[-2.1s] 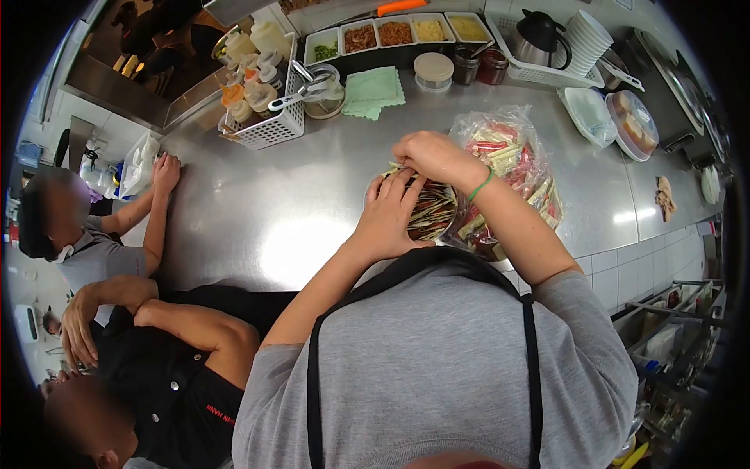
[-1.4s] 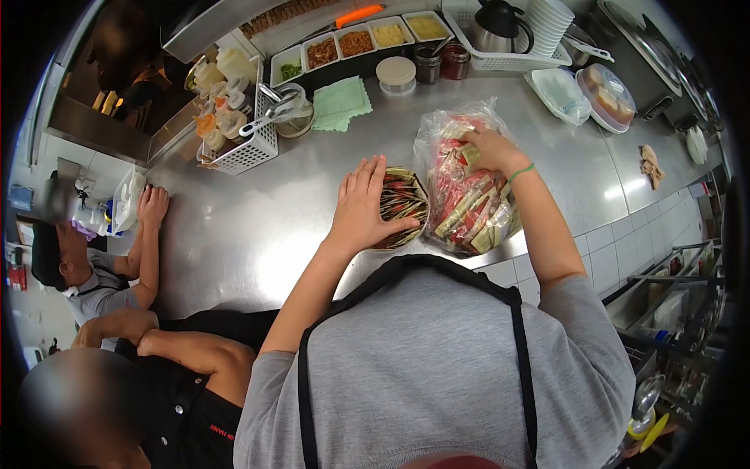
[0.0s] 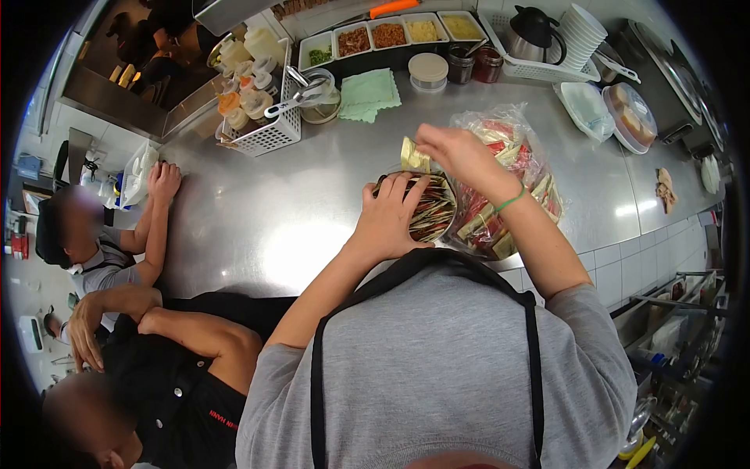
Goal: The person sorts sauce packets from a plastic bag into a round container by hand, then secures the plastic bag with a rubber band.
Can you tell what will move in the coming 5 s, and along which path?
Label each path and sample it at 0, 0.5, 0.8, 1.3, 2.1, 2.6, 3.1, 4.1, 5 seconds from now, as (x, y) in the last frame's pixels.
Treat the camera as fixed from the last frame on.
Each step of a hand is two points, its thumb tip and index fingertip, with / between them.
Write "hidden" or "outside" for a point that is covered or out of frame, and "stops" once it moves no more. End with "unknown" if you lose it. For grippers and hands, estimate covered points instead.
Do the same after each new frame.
red and gold sauce packet: (414, 156) (412, 152) (415, 162) (410, 171) hidden hidden hidden hidden hidden
red and gold sauce packet: hidden hidden hidden hidden hidden (488, 146) (485, 146) (392, 161) (386, 179)
right hand: (422, 149)/(429, 142) (418, 139)/(425, 131) (424, 156)/(427, 148) (418, 166)/(416, 163) (408, 187)/(427, 178) (480, 146)/(488, 147) (492, 147)/(491, 139) (401, 162)/(396, 154) (389, 181)/(400, 177)

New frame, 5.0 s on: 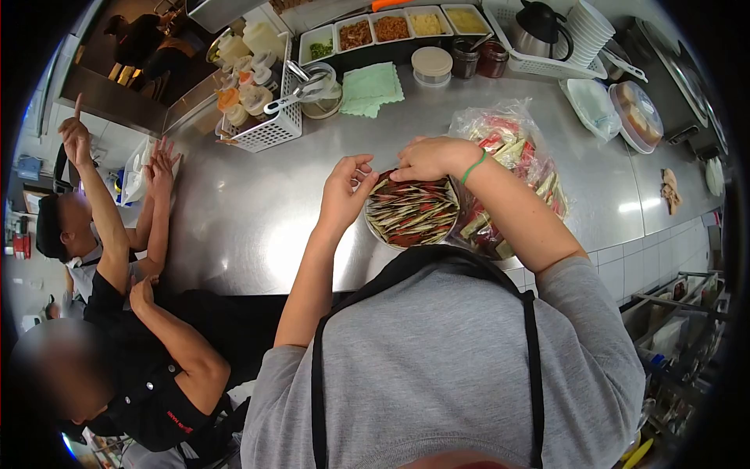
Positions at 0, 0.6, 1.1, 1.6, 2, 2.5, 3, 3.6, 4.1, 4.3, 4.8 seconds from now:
round container of sauce packets: (411, 208) (417, 204) (417, 204) (401, 177) (398, 175) (400, 176) (407, 191) (414, 210) (416, 215) (414, 210) (411, 209)
red and gold sauce packet: hidden (483, 145) (491, 150) (492, 131) (493, 140) (443, 114) (423, 138) (404, 170) stops
left hand: (376, 175)/(370, 158) (423, 220)/(401, 173) (426, 233)/(401, 166) (443, 208)/(414, 141) (416, 216)/(413, 136) (398, 226)/(412, 139) (402, 236)/(427, 170) (425, 241)/(436, 191) (426, 244)/(433, 193) (424, 236)/(425, 189) (394, 167)/(393, 162)
right hand: (392, 179)/(402, 174) (481, 150)/(483, 148) (503, 153)/(504, 148) (512, 127)/(511, 128) (510, 135)/(512, 139) (455, 112)/(460, 111) (436, 132)/(444, 127) (409, 167)/(408, 162) (417, 187)/(409, 178) (408, 165)/(410, 162) (415, 165)/(417, 160)

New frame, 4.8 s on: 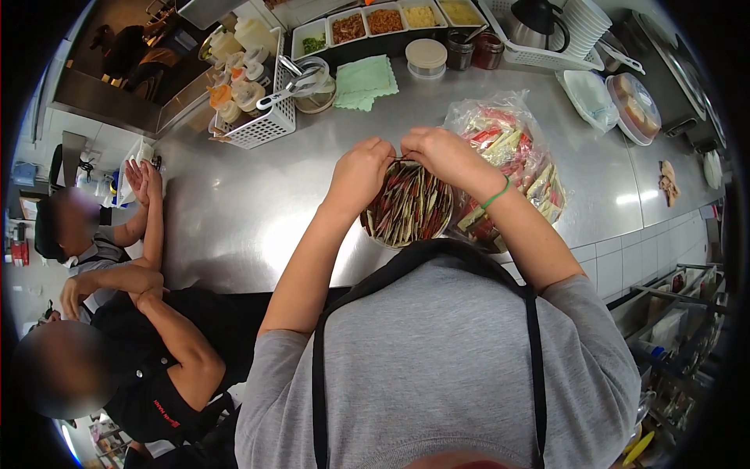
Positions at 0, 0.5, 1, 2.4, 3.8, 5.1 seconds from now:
red and gold sauce packet: hidden hidden (475, 147) (503, 88) (410, 156) (396, 158)
left hand: (388, 160)/(388, 155) (393, 155)/(387, 153) (429, 185)/(418, 141) (402, 235)/(408, 146) (409, 240)/(430, 181) (385, 156)/(382, 154)
right hand: (410, 157)/(412, 152) (408, 154)/(411, 153) (475, 156)/(475, 141) (526, 103)/(523, 96) (424, 145)/(421, 140) (403, 152)/(405, 148)

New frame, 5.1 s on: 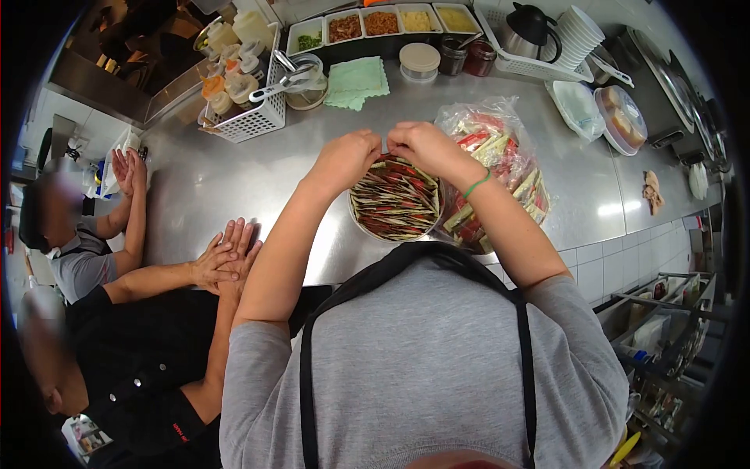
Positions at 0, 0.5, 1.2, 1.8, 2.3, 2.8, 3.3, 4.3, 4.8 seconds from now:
red and gold sauce packet: hidden (475, 136) (466, 114) (394, 154) (410, 144) (401, 154) (401, 153) (400, 161) hidden
left hand: (375, 154)/(372, 152) (376, 156)/(373, 153) (413, 199)/(402, 161) (410, 196)/(395, 159) (405, 144)/(407, 126) (391, 150)/(390, 147) (390, 148)/(390, 145) (393, 161)/(393, 161) (392, 160)/(396, 156)
right hand: (393, 151)/(395, 147) (476, 144)/(475, 130) (482, 114)/(486, 112) (406, 152)/(404, 148) (422, 142)/(426, 135) (412, 152)/(414, 146) (410, 153)/(414, 148) (409, 165)/(409, 159) (483, 166)/(479, 150)

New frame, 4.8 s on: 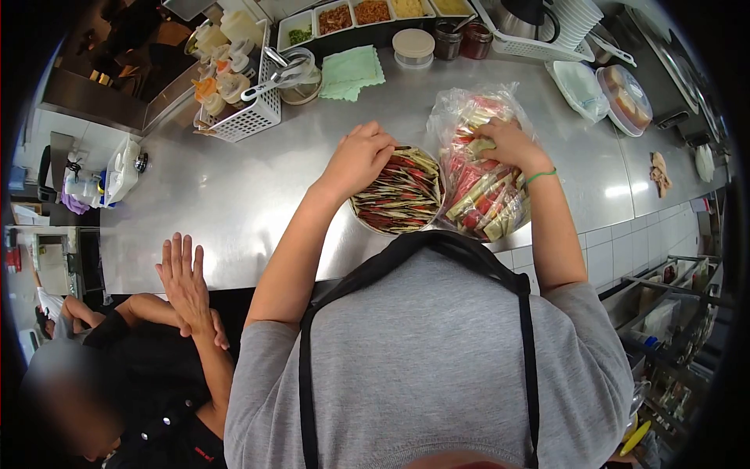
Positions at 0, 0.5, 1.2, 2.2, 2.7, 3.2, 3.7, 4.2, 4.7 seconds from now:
red and gold sauce packet: hidden (468, 138) (469, 134) (458, 120) (412, 122) (371, 162) (374, 157) (356, 150) (362, 154)
left hand: (389, 150)/(393, 145) (400, 157)/(402, 139) (420, 177)/(422, 172) (395, 224)/(377, 131) (389, 231)/(396, 160) (386, 228)/(397, 165) (388, 233)/(397, 167) (355, 170)/(345, 152) (355, 160)/(352, 158)
right hand: (485, 151)/(480, 135) (473, 149)/(468, 141) (470, 140)/(469, 134) (472, 124)/(474, 113) (422, 126)/(421, 106) (376, 156)/(377, 153) (380, 150)/(378, 148) (370, 151)/(367, 148) (368, 149)/(369, 146)

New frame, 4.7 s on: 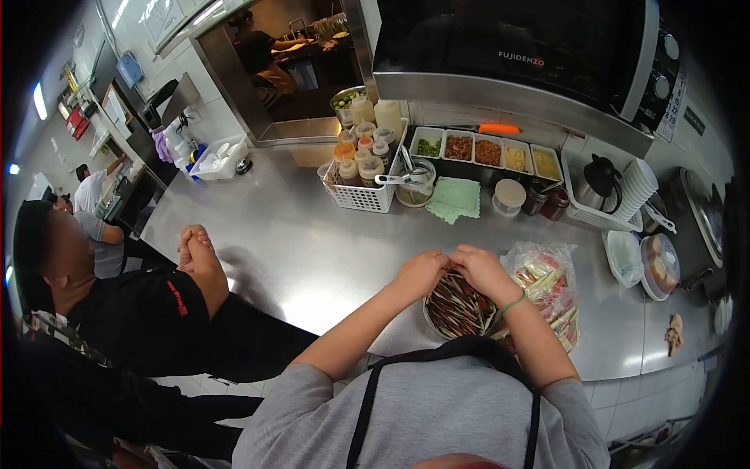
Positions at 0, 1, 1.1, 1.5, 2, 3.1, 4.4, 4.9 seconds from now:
red and gold sauce packet: (451, 269) (448, 269) (449, 269) (449, 267) (480, 274) hidden hidden hidden
red and gold sauce packet: hidden hidden hidden hidden (527, 279) (492, 260) (469, 268) (473, 270)
left hand: (444, 271)/(442, 268) (442, 267)/(438, 265) (440, 269)/(439, 267) (440, 271)/(439, 269) (466, 269)/(465, 263) (460, 335)/(490, 286) (460, 264)/(461, 261) (466, 265)/(466, 261)
right hand: (458, 267)/(459, 265) (456, 265)/(459, 264) (456, 265)/(459, 264) (456, 266)/(458, 267) (525, 285)/(527, 282) (507, 249)/(510, 251) (479, 265)/(481, 263) (479, 267)/(480, 266)

